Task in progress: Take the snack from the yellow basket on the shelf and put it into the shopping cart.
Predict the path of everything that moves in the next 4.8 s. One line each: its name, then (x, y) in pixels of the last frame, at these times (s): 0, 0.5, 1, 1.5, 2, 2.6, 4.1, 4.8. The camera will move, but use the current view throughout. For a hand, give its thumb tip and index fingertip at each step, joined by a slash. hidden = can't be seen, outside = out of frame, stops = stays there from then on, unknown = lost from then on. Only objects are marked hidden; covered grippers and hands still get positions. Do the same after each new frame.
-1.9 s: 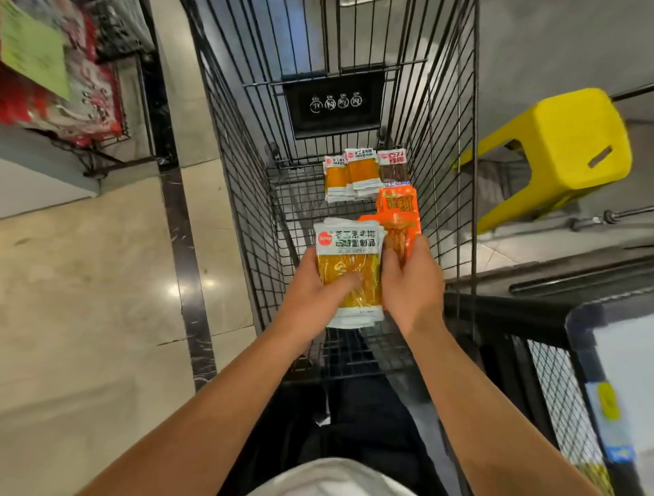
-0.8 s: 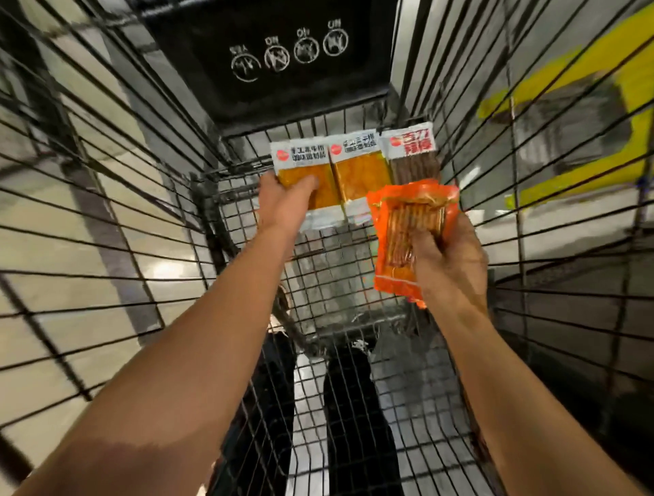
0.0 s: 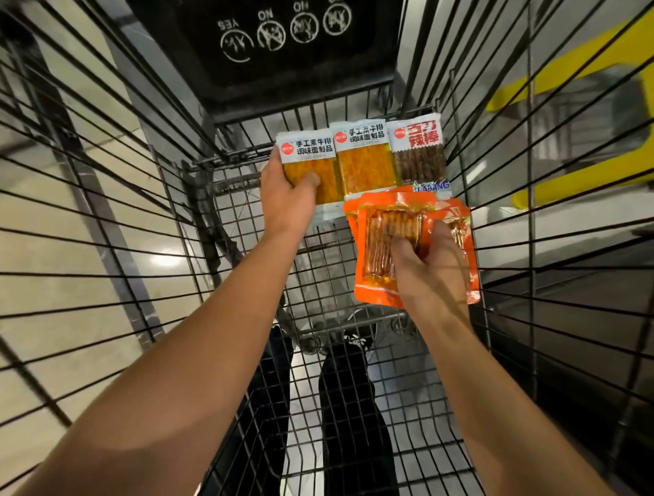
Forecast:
bunch of orange snack packets: (393, 246) (391, 251) (391, 261) (397, 278) (396, 318) (401, 304) (373, 308) (411, 341)
left hand: (316, 175)/(301, 146) (304, 173)/(294, 145) (308, 185)/(297, 149) (325, 225)/(328, 220) (377, 321)/(386, 299) (332, 298)/(340, 284) (341, 294)/(354, 287) (405, 333)/(408, 321)
right hand: (403, 236)/(406, 225) (400, 238)/(407, 226) (398, 249)/(402, 239) (407, 267)/(414, 254) (402, 332)/(401, 291) (475, 305)/(479, 302) (392, 351)/(429, 325) (437, 310)/(438, 286)

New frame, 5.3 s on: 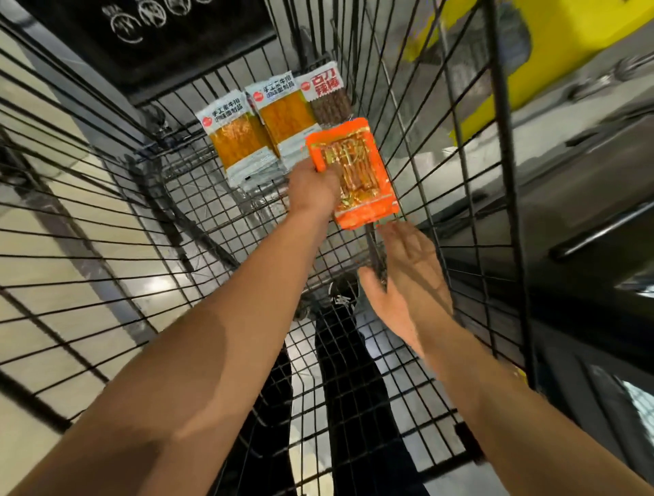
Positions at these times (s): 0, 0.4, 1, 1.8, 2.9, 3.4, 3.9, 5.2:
bunch of orange snack packets: (353, 173) (358, 176) (360, 192) stops
left hand: (340, 167)/(344, 170) (344, 166)/(329, 168) (326, 296)/(309, 257) unknown
right hand: (367, 264)/(388, 232) (370, 287)/(386, 248) (383, 344)/(396, 285) unknown

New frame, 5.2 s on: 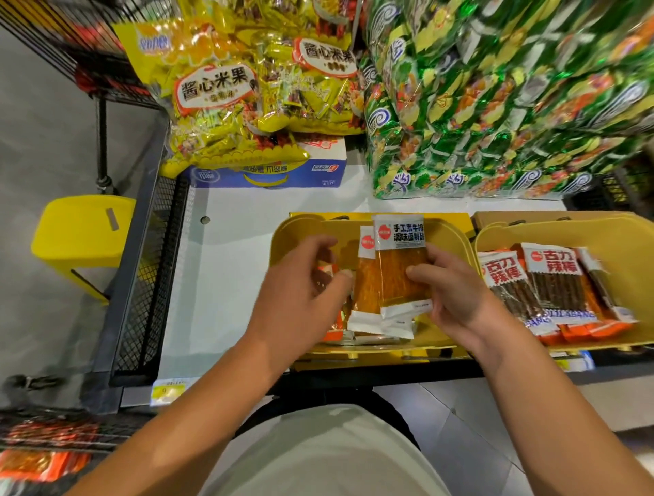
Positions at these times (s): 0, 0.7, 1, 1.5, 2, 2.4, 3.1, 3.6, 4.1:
bunch of four white and yellow snack packets: (394, 272) (308, 247) (299, 245) (302, 247) (300, 247) (302, 241) (314, 237) (298, 230) (299, 229)
bunch of white and yellow snack packets: hidden hidden hidden hidden hidden hidden (389, 304) (390, 301) (367, 305)
left hand: (350, 265)/(346, 242) (294, 251)/(295, 235) (284, 249)/(285, 235) (286, 251)/(288, 235) (291, 247)/(287, 235) (291, 244)/(288, 224) (315, 269)/(287, 209) (295, 258)/(267, 211) (296, 256)/(266, 210)
right hand: (399, 273)/(389, 247) (381, 292)/(396, 270) (363, 304)/(405, 259) (378, 299)/(389, 255) (379, 271)/(379, 254) (387, 251)/(383, 222) (367, 260)/(367, 249) (373, 301)/(392, 273) (366, 300)/(376, 287)

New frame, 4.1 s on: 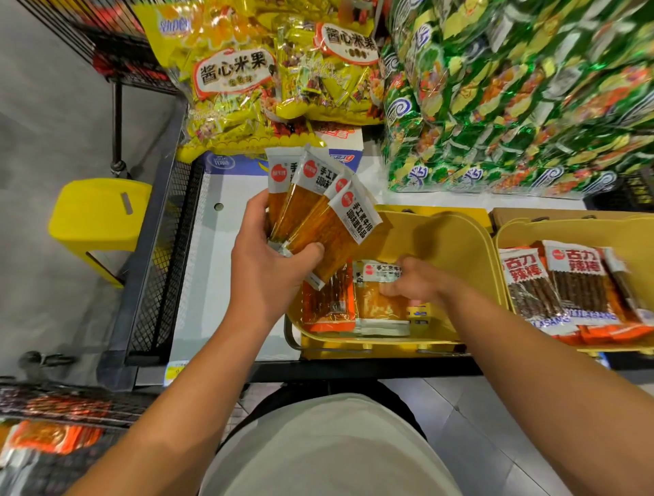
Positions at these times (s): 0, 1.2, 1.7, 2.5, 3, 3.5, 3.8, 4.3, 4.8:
bunch of white and yellow snack packets: (381, 298) (372, 298) (363, 296) (369, 297) (341, 302) (365, 291) (332, 305) (370, 270) (401, 263)
right hand: (380, 292)/(390, 280) (345, 292)/(386, 256) (340, 292)/(364, 262) (352, 293)/(361, 279) (323, 293)/(328, 277) (340, 291)/(344, 278) (314, 304)/(320, 283) (358, 274)/(360, 254) (393, 255)/(396, 238)

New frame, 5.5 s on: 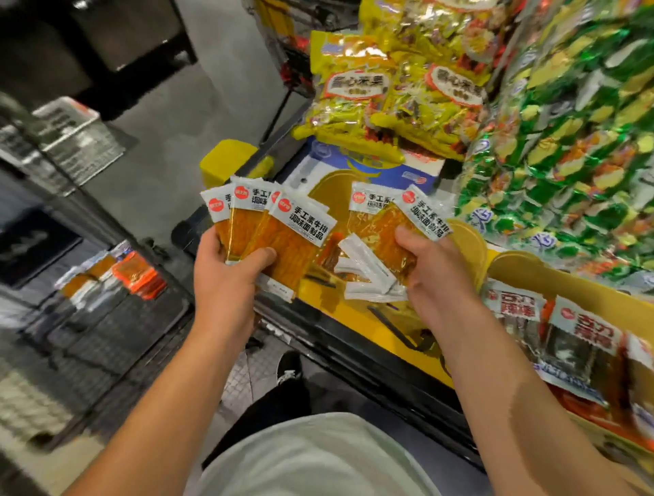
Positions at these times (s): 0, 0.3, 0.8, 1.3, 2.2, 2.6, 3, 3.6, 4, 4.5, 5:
bunch of four white and yellow snack packets: (269, 235) (112, 372) outside outside outside outside outside outside (8, 294) (10, 293) outside
bunch of white and yellow snack packets: (387, 241) (286, 278) (125, 371) (33, 397) (59, 271) (72, 272) (73, 272) (82, 282) (70, 290) (76, 292) (88, 293)
left hand: (273, 249)/(246, 222) (175, 338)/(135, 319) (3, 488)/outside outside (29, 311)/(7, 295) (55, 300)/(36, 296) (50, 295)/(41, 294) (47, 303)/(40, 315) (60, 307)/(49, 317) (54, 306)/(41, 312) (71, 287)/(58, 290)
right hand: (390, 228)/(395, 221) (285, 266)/(286, 252) (116, 362)/(114, 343) (35, 383)/(35, 365) (53, 280)/(63, 267) (65, 283)/(81, 273) (69, 280)/(77, 268) (80, 283)/(86, 271) (77, 295)/(69, 284) (79, 296)/(74, 286) (88, 294)/(94, 285)

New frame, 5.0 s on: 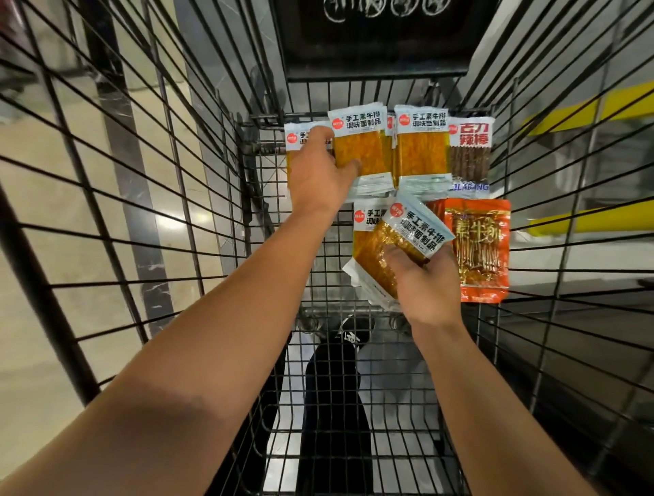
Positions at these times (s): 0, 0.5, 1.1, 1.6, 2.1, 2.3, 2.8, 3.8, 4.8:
bunch of white and yellow snack packets: (394, 251) (412, 226) (404, 225) (293, 163) (311, 151) (309, 156) (314, 147) stops
left hand: (359, 159)/(337, 136) (329, 159)/(336, 174) (391, 227)/(391, 198) (285, 153)/(273, 156) (307, 141)/(294, 134) (304, 153)/(291, 121) (305, 133)/(295, 106) (355, 282)/(333, 222) unknown
right hand: (389, 245)/(404, 223) (408, 223)/(426, 203) (409, 196)/(422, 173) (358, 165)/(366, 138) (361, 186)/(367, 149) (360, 185)/(368, 146) (358, 189)/(365, 144) (434, 314)/(459, 245) unknown

